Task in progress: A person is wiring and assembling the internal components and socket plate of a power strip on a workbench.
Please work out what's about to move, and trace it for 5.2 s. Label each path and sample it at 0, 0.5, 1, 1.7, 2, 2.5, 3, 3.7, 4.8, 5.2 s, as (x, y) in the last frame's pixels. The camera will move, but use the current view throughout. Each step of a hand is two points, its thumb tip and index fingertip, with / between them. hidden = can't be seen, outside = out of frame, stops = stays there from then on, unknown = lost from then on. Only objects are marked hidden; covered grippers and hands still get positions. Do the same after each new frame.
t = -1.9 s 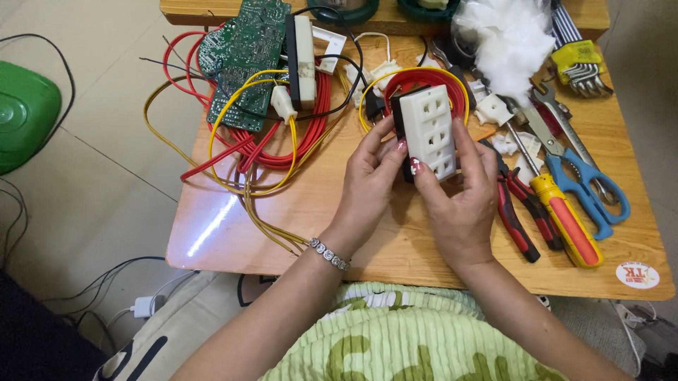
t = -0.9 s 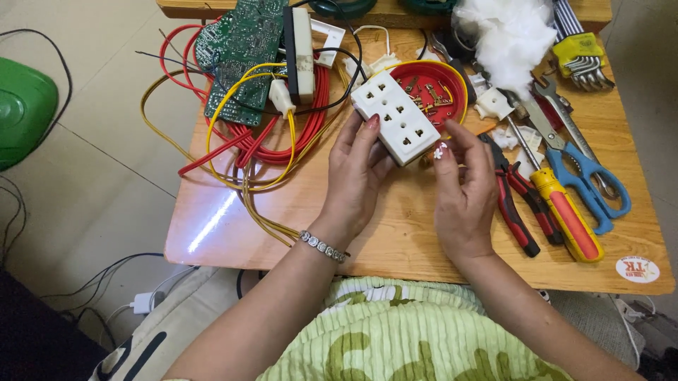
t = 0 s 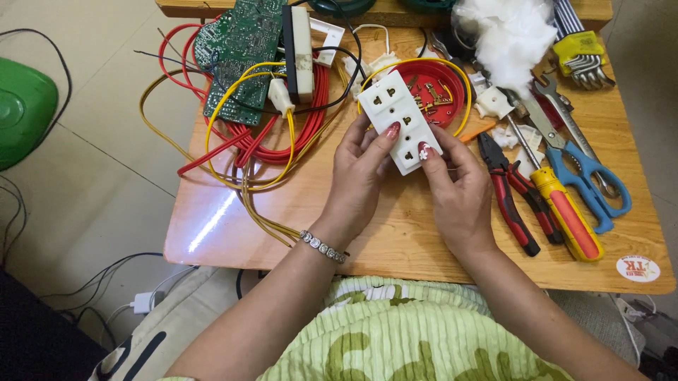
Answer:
white power strip with black base and yellow cord: (399, 122) (404, 122) (401, 122) (389, 120) (387, 113) (375, 113) (369, 110) (369, 107) (373, 106) (380, 107)
small brass screw: hidden hidden hidden hidden hidden hidden hidden hidden (405, 88) (429, 82)
left hand: (399, 127)/(379, 100) (399, 126)/(387, 103) (400, 125)/(397, 111) (378, 114)/(389, 114) (378, 114)/(387, 103) (375, 119)/(376, 107) (373, 109)/(371, 103) (375, 104)/(372, 102) (378, 104)/(374, 98) (384, 105)/(382, 100)
right hand: (425, 148)/(429, 127) (431, 145)/(433, 129) (425, 149)/(427, 131) (398, 160)/(409, 135) (396, 151)/(399, 140) (381, 151)/(385, 145) (397, 142)/(404, 127) (412, 109)/(408, 102) (419, 97)/(414, 90) (443, 92)/(428, 71)

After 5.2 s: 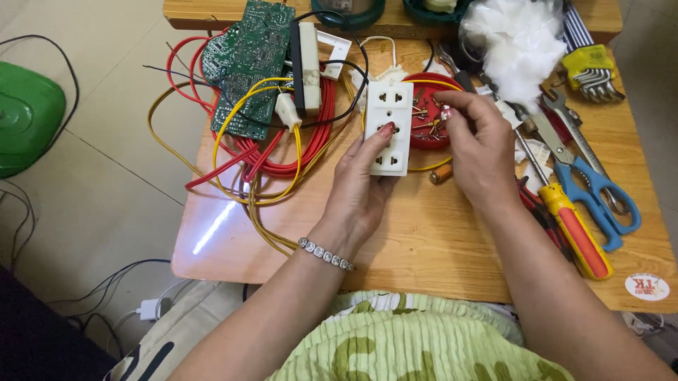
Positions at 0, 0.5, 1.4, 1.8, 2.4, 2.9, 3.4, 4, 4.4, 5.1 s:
white power strip with black base and yellow cord: (388, 128) (392, 136) stops
small brass screw: (438, 104) (424, 115) (413, 127) (406, 129) (407, 131) hidden hidden (402, 127) (402, 127) (407, 125)
left hand: (392, 128)/(390, 119) (408, 140)/(390, 123) (415, 144)/(399, 127) (411, 146)/(397, 130) (409, 147)/(397, 130) (411, 149)/(397, 131) (408, 148)/(394, 129) (408, 141)/(394, 126) (406, 141)/(392, 126) (412, 143)/(397, 127)
right hand: (451, 114)/(437, 93) (417, 124)/(427, 121) (407, 126)/(422, 129) (398, 128)/(415, 128) (395, 134)/(418, 129) (393, 134)/(420, 119) (395, 134)/(418, 117) (409, 122)/(426, 118) (413, 124)/(427, 121) (423, 128)/(424, 125)

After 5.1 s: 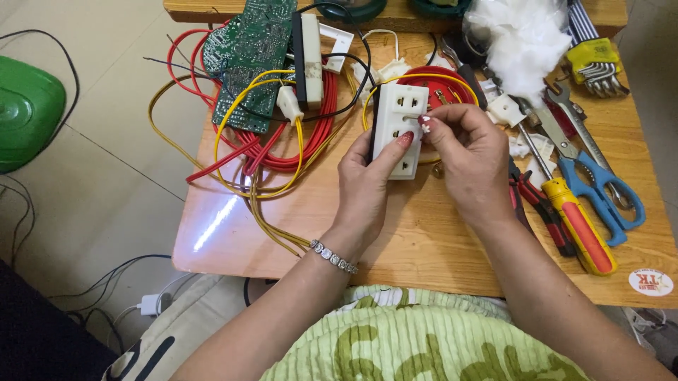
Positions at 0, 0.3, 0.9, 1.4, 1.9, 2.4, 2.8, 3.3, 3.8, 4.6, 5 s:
white power strip with black base and yellow cord: (398, 131) (399, 130) (399, 132) (405, 132) (401, 132) (403, 132) (394, 131) (398, 143) (394, 143) (391, 143) (385, 134)
small brass screw: (411, 117) (427, 110) (409, 122) (413, 120) (409, 120) (409, 116) (397, 116) hidden hidden hidden hidden
left hand: (417, 135)/(400, 120) (418, 134)/(401, 119) (416, 136)/(397, 120) (418, 140)/(400, 121) (418, 137)/(402, 121) (419, 139)/(403, 123) (405, 128)/(387, 111) (399, 125)/(391, 115) (393, 119)/(393, 126) (389, 119)/(391, 126) (396, 120)/(371, 110)
right hand: (427, 121)/(428, 118) (431, 119)/(431, 116) (418, 131)/(418, 129) (417, 125)/(423, 126) (413, 117)/(428, 120) (416, 114)/(434, 119) (415, 115)/(425, 120) (412, 117)/(421, 112) (410, 121)/(411, 112) (408, 134)/(413, 119) (442, 155)/(439, 145)

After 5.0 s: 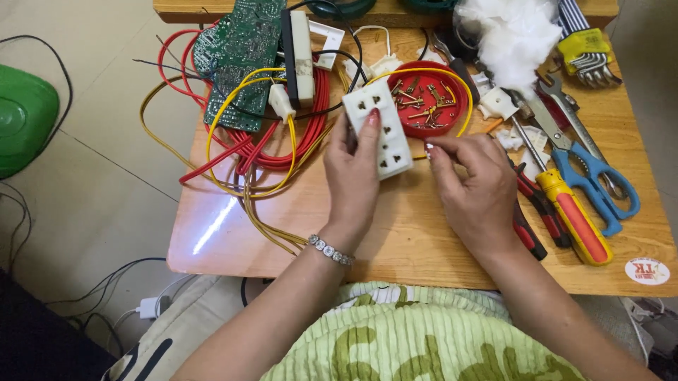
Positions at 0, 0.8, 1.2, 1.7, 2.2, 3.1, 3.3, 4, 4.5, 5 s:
white power strip with black base and yellow cord: (377, 129) (365, 117) (371, 118) (367, 115) (364, 112) (362, 105) (369, 103) (358, 100) (360, 123) (361, 123)
small brass screw: hidden hidden (376, 107) (372, 101) (367, 99) (371, 102) (377, 104) (370, 102) (372, 133) (372, 135)
small orange tester screwdriver: (487, 129) (487, 129) (472, 145) (468, 144) (465, 150) (440, 138) (433, 143) (444, 146) (428, 160) (423, 163)
left hand: (387, 115)/(363, 105) (373, 101)/(342, 83) (396, 119)/(340, 81) (389, 119)/(350, 94) (388, 111)/(353, 95) (376, 116)/(337, 87) (385, 118)/(348, 86) (372, 118)/(344, 84) (366, 149)/(351, 107) (365, 151)/(353, 108)
right hand: (435, 149)/(431, 139) (432, 161)/(451, 147) (432, 160)/(451, 149) (430, 158)/(453, 153) (441, 163)/(452, 152) (441, 164)/(458, 132) (443, 164)/(437, 139) (449, 163)/(451, 140) (433, 169)/(433, 150) (430, 170)/(429, 151)

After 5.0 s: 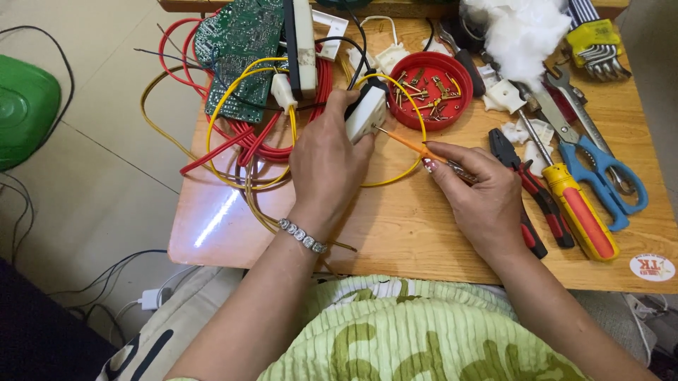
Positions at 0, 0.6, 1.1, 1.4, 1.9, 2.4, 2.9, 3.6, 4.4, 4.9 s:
right hand: (432, 161)/(432, 142) (429, 160)/(429, 140) (437, 148)/(430, 148) (432, 159)/(438, 148) (427, 162)/(437, 149) (425, 160)/(441, 147) (419, 159)/(431, 144) (417, 161)/(432, 143) (422, 168)/(434, 152) (429, 156)/(432, 155)

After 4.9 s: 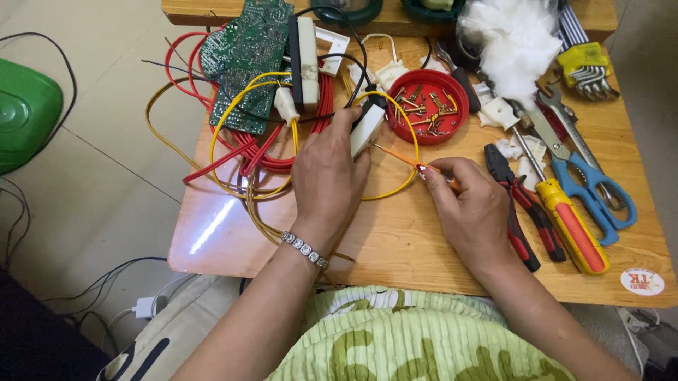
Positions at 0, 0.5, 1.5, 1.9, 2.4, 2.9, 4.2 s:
right hand: (427, 170)/(430, 169) (426, 175)/(435, 164) (426, 170)/(429, 166) (428, 171)/(427, 162) (424, 177)/(428, 172) (413, 183)/(421, 169) (423, 175)/(419, 174)

